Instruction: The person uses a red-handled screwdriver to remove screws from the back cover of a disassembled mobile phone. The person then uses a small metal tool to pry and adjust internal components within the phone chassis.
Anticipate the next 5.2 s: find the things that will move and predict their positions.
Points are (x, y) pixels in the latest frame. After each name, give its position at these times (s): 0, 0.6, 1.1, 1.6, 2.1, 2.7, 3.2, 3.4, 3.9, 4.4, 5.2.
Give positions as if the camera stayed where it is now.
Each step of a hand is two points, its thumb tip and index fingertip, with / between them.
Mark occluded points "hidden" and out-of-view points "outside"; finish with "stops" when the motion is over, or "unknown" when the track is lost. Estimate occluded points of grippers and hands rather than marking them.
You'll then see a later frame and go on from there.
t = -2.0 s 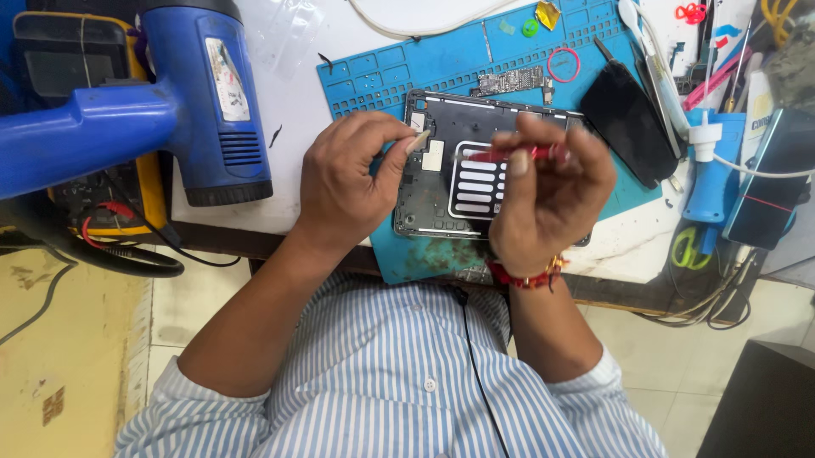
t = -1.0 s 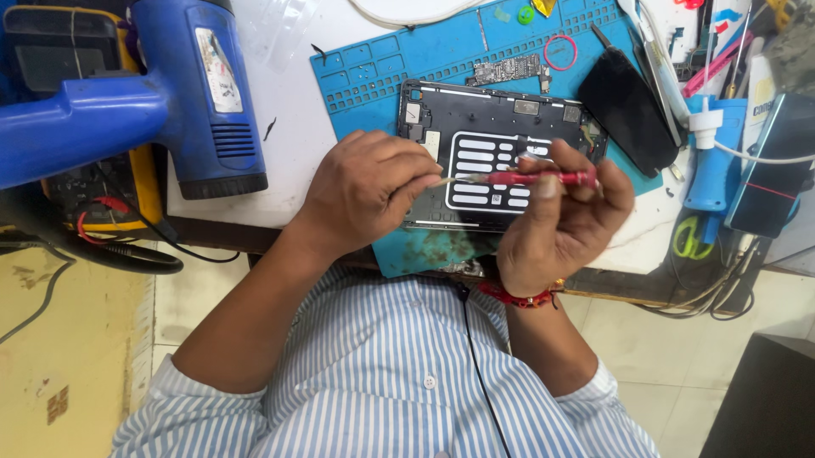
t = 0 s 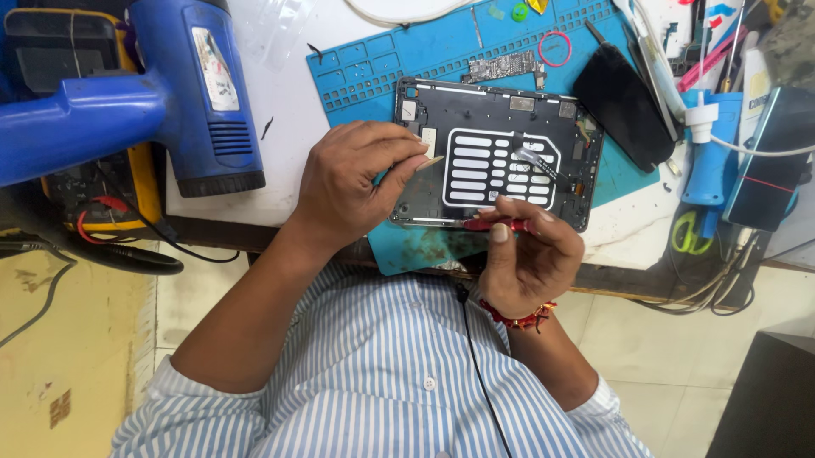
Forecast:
red-handled screwdriver: (486, 225) (507, 207) (453, 228) (437, 220) (451, 234) (507, 197) (455, 231) (449, 227) (445, 237) (449, 220) (571, 119)
left hand: (423, 162)/(419, 153) (362, 85)/(355, 68) (409, 233)/(412, 202) (421, 242)/(403, 177) (426, 240)/(398, 170) (430, 229)/(430, 210) (398, 232)/(414, 199) (396, 231)/(413, 201) (401, 234)/(418, 203) (417, 211)/(419, 199) (349, 91)/(339, 46)
right hand: (502, 229)/(536, 217) (500, 218)/(509, 184) (445, 241)/(449, 201) (439, 235)/(435, 189) (448, 245)/(455, 225) (482, 202)/(483, 184) (446, 242)/(447, 218) (459, 239)/(447, 216) (446, 246)/(453, 227) (438, 221)/(444, 209) (546, 109)/(565, 75)

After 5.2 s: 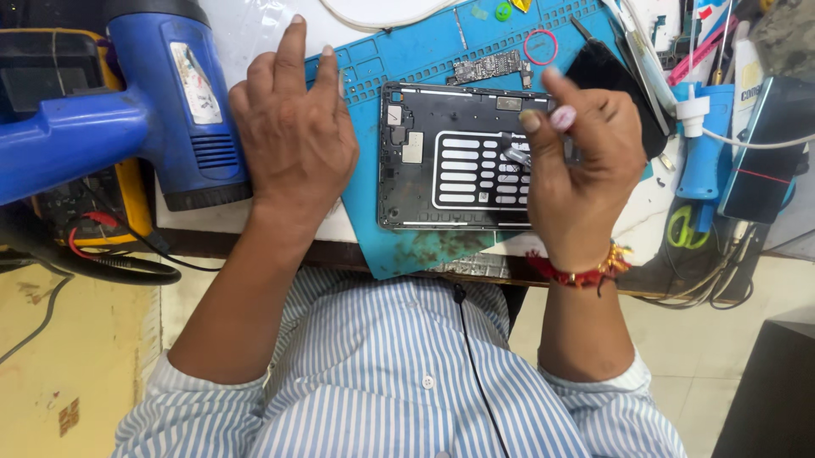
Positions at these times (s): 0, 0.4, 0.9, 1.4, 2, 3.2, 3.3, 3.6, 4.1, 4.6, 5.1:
red-handled screwdriver: (558, 121) (537, 101) (524, 103) (514, 105) (499, 89) (500, 93) (511, 84) (504, 88) (510, 84) (514, 117) (553, 98)
left hand: (337, 99)/(326, 54) (351, 97)/(332, 48) (352, 105)/(354, 63) (352, 105)/(351, 63) (358, 137)/(361, 102) (480, 226)/(476, 211) (464, 187)/(460, 170) (451, 178)/(443, 160) (450, 187)/(441, 167) (454, 178)/(442, 146) (449, 172)/(439, 167)
right hand: (532, 111)/(550, 77) (544, 92)/(586, 67) (534, 98)/(569, 76) (517, 99)/(551, 73) (508, 83)/(510, 45) (515, 88)/(515, 46) (512, 89)/(515, 47) (520, 90)/(522, 49) (515, 87)/(527, 46) (535, 118)/(573, 75) (569, 100)/(608, 71)

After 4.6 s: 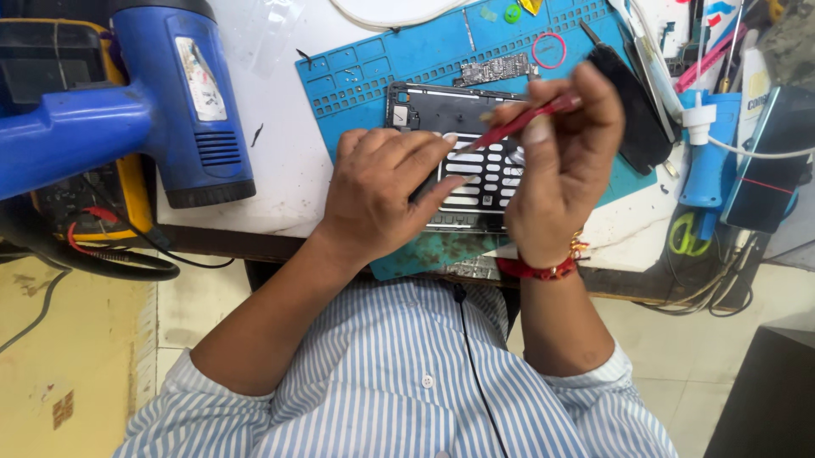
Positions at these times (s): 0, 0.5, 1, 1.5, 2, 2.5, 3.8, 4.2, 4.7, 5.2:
red-handled screwdriver: (520, 122) (559, 103) (558, 106) (540, 98) (538, 87) (530, 100) (544, 93) (552, 92) (550, 94) (547, 134)
left hand: (457, 182)/(446, 149) (452, 175)/(443, 170) (453, 175)/(444, 170) stops
right hand: (541, 123)/(582, 81) (575, 105)/(616, 77) (575, 108)/(616, 79) (548, 97)/(567, 76) (550, 83)/(561, 53) (542, 89)/(555, 61) (548, 95)/(568, 60) (555, 91)/(578, 52) (560, 94)/(595, 52) (577, 133)/(620, 102)

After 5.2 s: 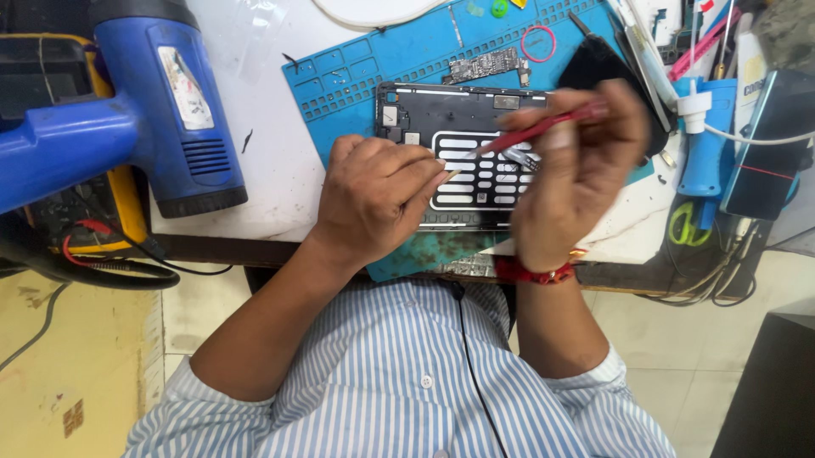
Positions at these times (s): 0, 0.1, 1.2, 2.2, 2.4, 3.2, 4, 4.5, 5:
red-handled screwdriver: (535, 130) (607, 105) (563, 109) (577, 91) (581, 91) (580, 91) (586, 87) (554, 125) (608, 72)
left hand: (444, 176)/(438, 167) (440, 175)/(434, 172) (435, 173)/(416, 181) (397, 333)/(383, 318) (393, 386)/(363, 375) (463, 181)/(446, 175) (459, 182)/(445, 177) (463, 186)/(456, 153) (462, 175)/(456, 168)
right hand: (564, 128)/(606, 95) (619, 107)/(675, 76) (578, 94)/(605, 73) (595, 92)/(627, 54) (594, 85)/(629, 48) (586, 89)/(618, 51) (590, 89)/(624, 55) (576, 127)/(620, 93) (624, 71)/(677, 37)

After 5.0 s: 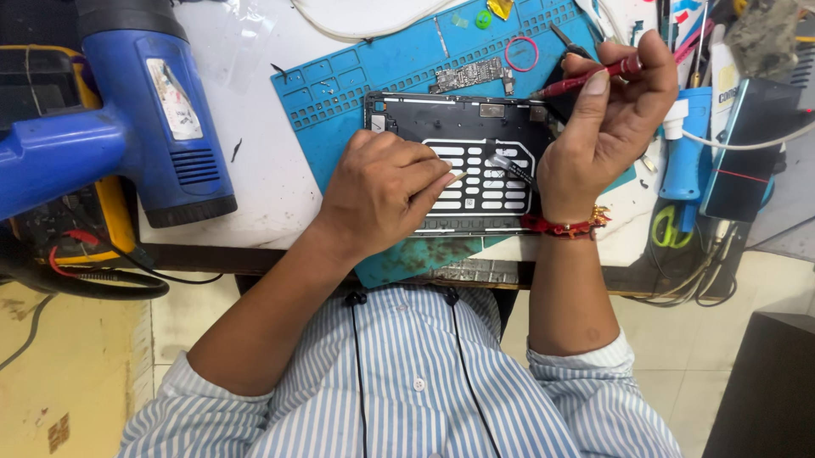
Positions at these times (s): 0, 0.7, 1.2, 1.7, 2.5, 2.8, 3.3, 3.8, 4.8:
red-handled screwdriver: (586, 79) (539, 74) (543, 71) (548, 66) (545, 72) (547, 72) (545, 76) (565, 70) (542, 75)
right hand: (601, 77)/(649, 44) (558, 67)/(575, 30) (563, 64)/(575, 28) (569, 56)/(586, 18) (557, 66)/(574, 30) (564, 62)/(580, 28) (559, 65)/(581, 24) (583, 56)/(623, 19) (553, 70)/(593, 39)

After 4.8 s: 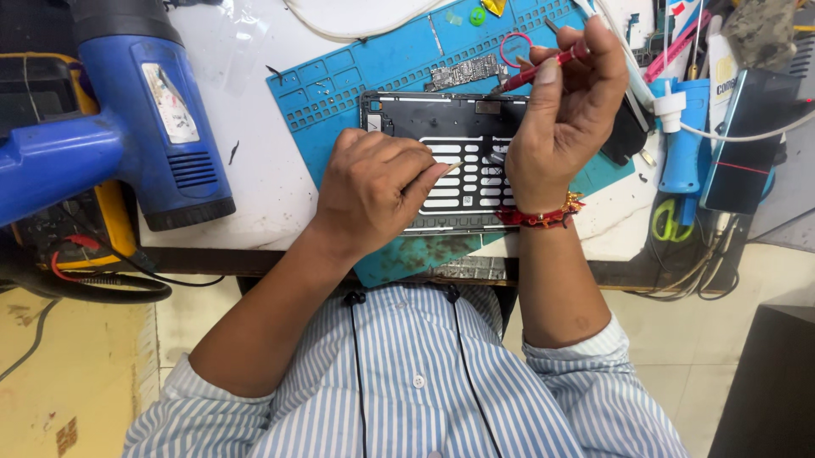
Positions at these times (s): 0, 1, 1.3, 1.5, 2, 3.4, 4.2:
red-handled screwdriver: (537, 71) (509, 57) (499, 68) (501, 73) (516, 65) (531, 54) (531, 63)
left hand: (444, 169)/(427, 167) (327, 100)/(297, 62) (402, 137)/(383, 98) (425, 156)/(414, 136) (426, 159)/(416, 145) (426, 162)/(419, 150) (429, 161)/(420, 156)
right hand: (548, 67)/(587, 35) (506, 62)/(515, 28) (510, 60)/(516, 25) (515, 56)/(526, 20) (533, 54)/(545, 19) (530, 60)/(546, 19) (541, 64)/(581, 27)

